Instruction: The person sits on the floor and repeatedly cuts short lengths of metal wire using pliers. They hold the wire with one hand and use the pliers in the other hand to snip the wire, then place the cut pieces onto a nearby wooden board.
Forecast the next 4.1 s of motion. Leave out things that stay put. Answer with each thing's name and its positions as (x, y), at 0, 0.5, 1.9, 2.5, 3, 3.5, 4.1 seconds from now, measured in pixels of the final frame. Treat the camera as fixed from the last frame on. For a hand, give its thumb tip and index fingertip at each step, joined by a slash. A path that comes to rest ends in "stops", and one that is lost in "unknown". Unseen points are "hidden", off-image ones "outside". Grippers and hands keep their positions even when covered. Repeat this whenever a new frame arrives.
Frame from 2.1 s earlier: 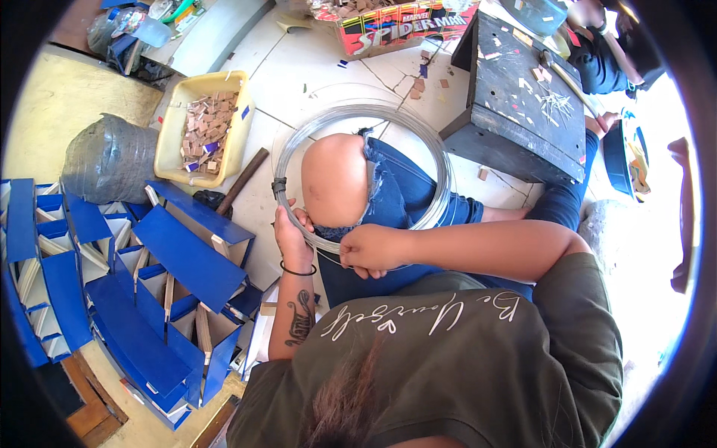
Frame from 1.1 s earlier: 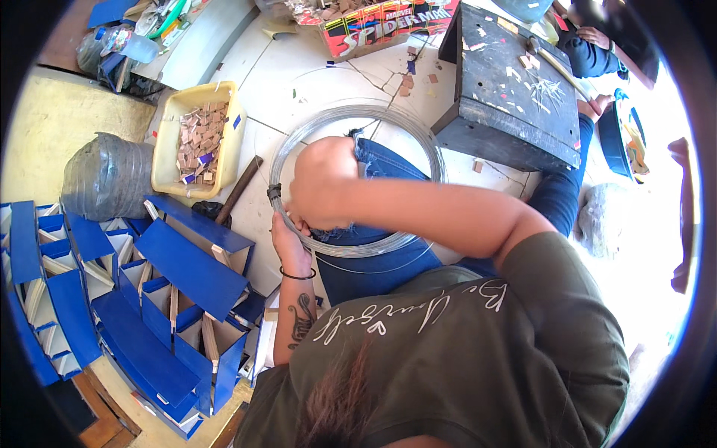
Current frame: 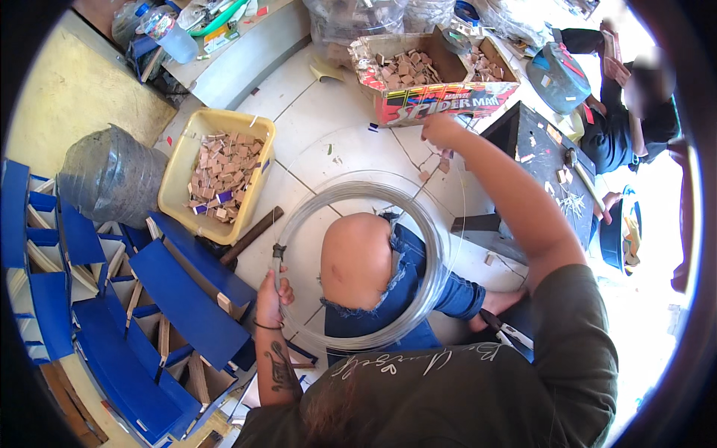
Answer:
coil of silver wire: (362, 264) (349, 252) (340, 240) (352, 258) stops
long strand of wire: (462, 218) (533, 280) (557, 288) (588, 353) (537, 319) (543, 316) (513, 319)
left hand: (269, 269)/(285, 269) (264, 249)/(282, 250) (274, 243)/(269, 244) (479, 398)/(477, 389) (309, 424)/(305, 407) (564, 344)/(558, 294) (430, 375)/(425, 365)
right hand: (424, 136)/(427, 141) (582, 153)/(574, 161) (611, 142)/(598, 138) unknown

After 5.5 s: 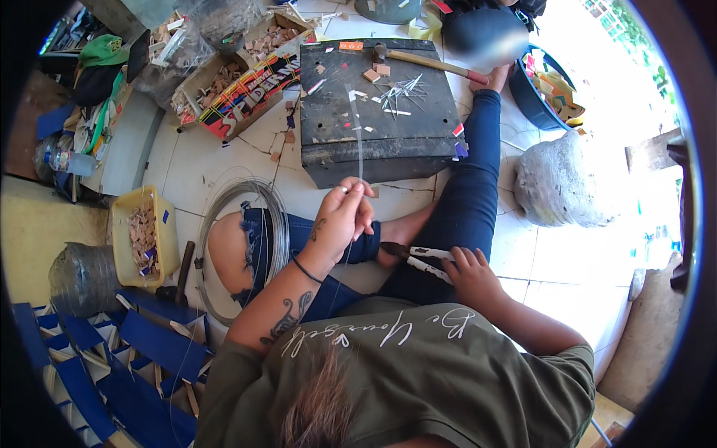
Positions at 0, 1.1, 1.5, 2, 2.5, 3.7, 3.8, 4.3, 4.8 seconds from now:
long strand of wire: (361, 185) (379, 194) (374, 194) (374, 196) (370, 197) (360, 185) (373, 198) (354, 188) (362, 193)
long-handled pliers: (423, 258) (448, 186) (420, 172) (410, 170) (404, 176) (386, 186) (388, 192) (398, 194) (409, 177)
left hand: (357, 185)/(369, 195) (372, 199)/(387, 204) (370, 199)/(384, 204) (371, 195)/(384, 202) (370, 197)/(381, 205) (362, 186)/(375, 190) (370, 191)/(382, 197) (356, 190)/(369, 196) (360, 194)/(371, 201)
right hand: (453, 286)/(447, 260) (462, 269)/(449, 240) (453, 241)/(433, 212) (452, 237)/(429, 212) (452, 234)/(422, 203) (413, 247)/(411, 232) (406, 247)/(401, 233) (418, 248)/(400, 224) (447, 237)/(416, 194)

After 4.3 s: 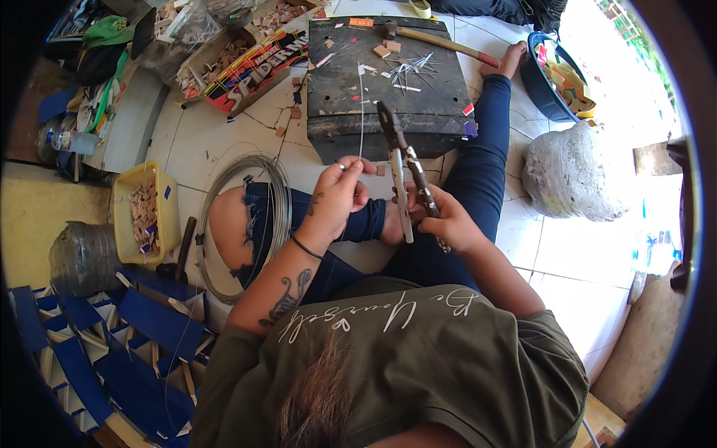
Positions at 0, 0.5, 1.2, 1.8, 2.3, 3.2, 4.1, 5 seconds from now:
long strand of wire: (361, 162) (368, 167) (373, 166) (375, 160) (375, 186) (365, 167) (375, 159) (374, 181)
long-handled pliers: (406, 170) (417, 152) (415, 148) (413, 151) (425, 142) (427, 139) (417, 151) (420, 137)
left hand: (362, 164)/(375, 171) (366, 167)/(378, 175) (373, 168)/(385, 179) (376, 160)/(389, 171) (372, 187)/(381, 194) (364, 168)/(373, 175) (374, 159)/(383, 165) (373, 182)/(382, 191)
right hand: (424, 227)/(407, 201) (454, 217)/(424, 171) (449, 201)/(430, 180) (434, 202)/(415, 190) (436, 188)/(431, 181) (451, 186)/(427, 156) (437, 200)/(419, 190) (432, 180)/(424, 172)

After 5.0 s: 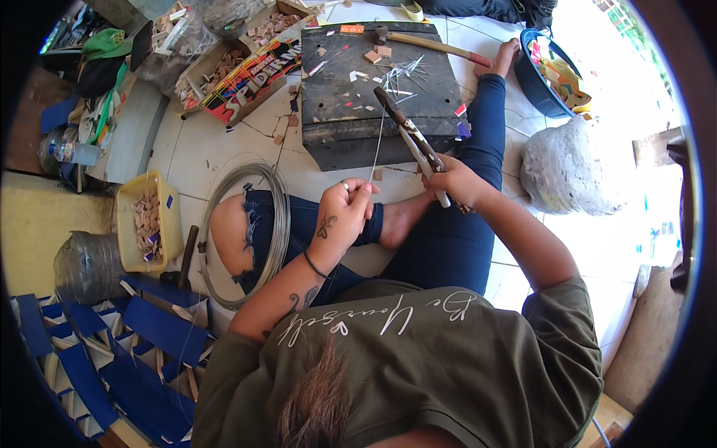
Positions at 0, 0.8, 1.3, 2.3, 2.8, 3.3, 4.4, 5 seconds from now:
long strand of wire: (370, 185) (357, 164) (365, 164) (362, 168) (362, 183) (366, 184) (362, 164) (361, 186)
long-handled pliers: (414, 140) (419, 142) (408, 150) (406, 158) (406, 146) (412, 143) (402, 151) (408, 146)
left hand: (369, 185)/(378, 194) (357, 165)/(368, 172) (365, 166)/(375, 175) (362, 169)/(371, 177) (360, 181)/(372, 183) (364, 185)/(377, 189) (361, 166)/(373, 171) (360, 186)/(371, 191)
right hand: (428, 181)/(420, 174) (449, 193)/(417, 154) (441, 200)/(412, 170) (426, 198)/(410, 188) (425, 194)/(418, 183) (426, 183)/(423, 174) (433, 199)/(406, 167) (426, 192)/(417, 181)

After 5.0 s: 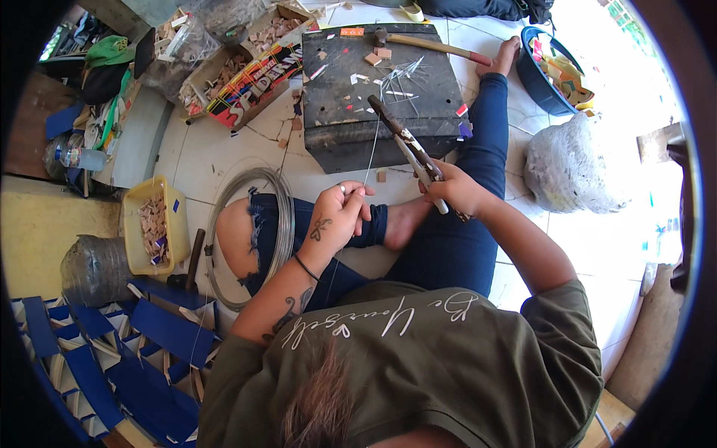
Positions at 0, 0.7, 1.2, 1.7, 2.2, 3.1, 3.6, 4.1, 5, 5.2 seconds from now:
long strand of wire: (364, 188) (366, 172) (365, 165) (367, 165) (369, 178) (363, 158) (366, 157) (367, 170) (365, 157) (366, 156)
long-handled pliers: (410, 148) (412, 135) (412, 155) (406, 160) (410, 146) (413, 155) (403, 157) (406, 147) (408, 163) (403, 162)
left hand: (363, 188)/(374, 193) (366, 174)/(378, 180) (365, 167)/(377, 173) (367, 166)/(377, 172) (369, 178)/(380, 182) (364, 159)/(378, 165) (367, 158)/(378, 164) (367, 170)/(377, 179) (364, 157)/(377, 166) (366, 158)/(377, 167)
right hand: (429, 193)/(420, 182) (430, 178)/(423, 159) (447, 205)/(414, 168) (432, 200)/(414, 200) (431, 190)/(419, 181) (447, 204)/(415, 168) (432, 206)/(407, 185) (421, 190)/(415, 180) (437, 213)/(412, 184) (433, 208)/(408, 183)

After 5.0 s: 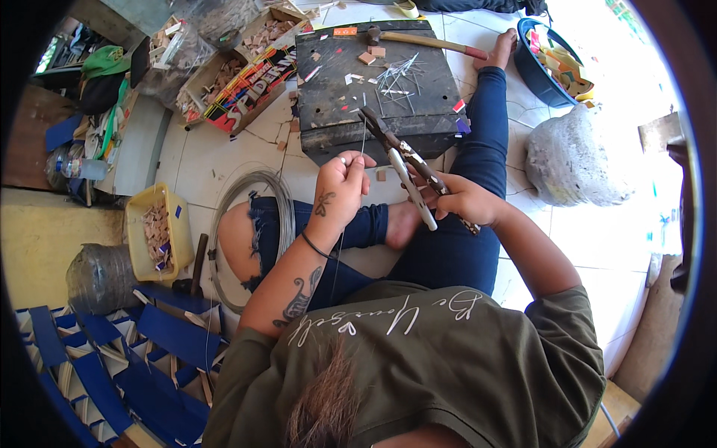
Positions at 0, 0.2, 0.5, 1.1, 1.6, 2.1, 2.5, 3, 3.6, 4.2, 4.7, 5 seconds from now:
long strand of wire: (362, 158) (363, 156) (363, 154) (361, 150) (360, 151) (360, 155) (358, 187) (365, 177) (365, 166) stops
long-handled pliers: (406, 161) (400, 161) (398, 166) (398, 155) (397, 159) (397, 163) (402, 146) (402, 145) (404, 165) (401, 157) stops
left hand: (361, 158)/(375, 166) (363, 159)/(375, 167) (363, 154)/(375, 162) (361, 150)/(373, 159) (360, 150)/(371, 160) (361, 154)/(373, 161) (353, 183)/(368, 191) (363, 176)/(374, 188) (364, 166)/(374, 179) (367, 170)/(377, 180) (367, 172)/(372, 184) (366, 171)/(372, 184)
right hand: (437, 211)/(410, 182) (432, 207)/(407, 182) (424, 214)/(400, 201) (426, 205)/(404, 187) (428, 205)/(403, 181) (425, 207)/(406, 197) (423, 189)/(414, 182) (418, 187)/(411, 178) (441, 215)/(406, 178) (429, 201)/(410, 185) (425, 197)/(414, 192) (419, 198)/(411, 187)

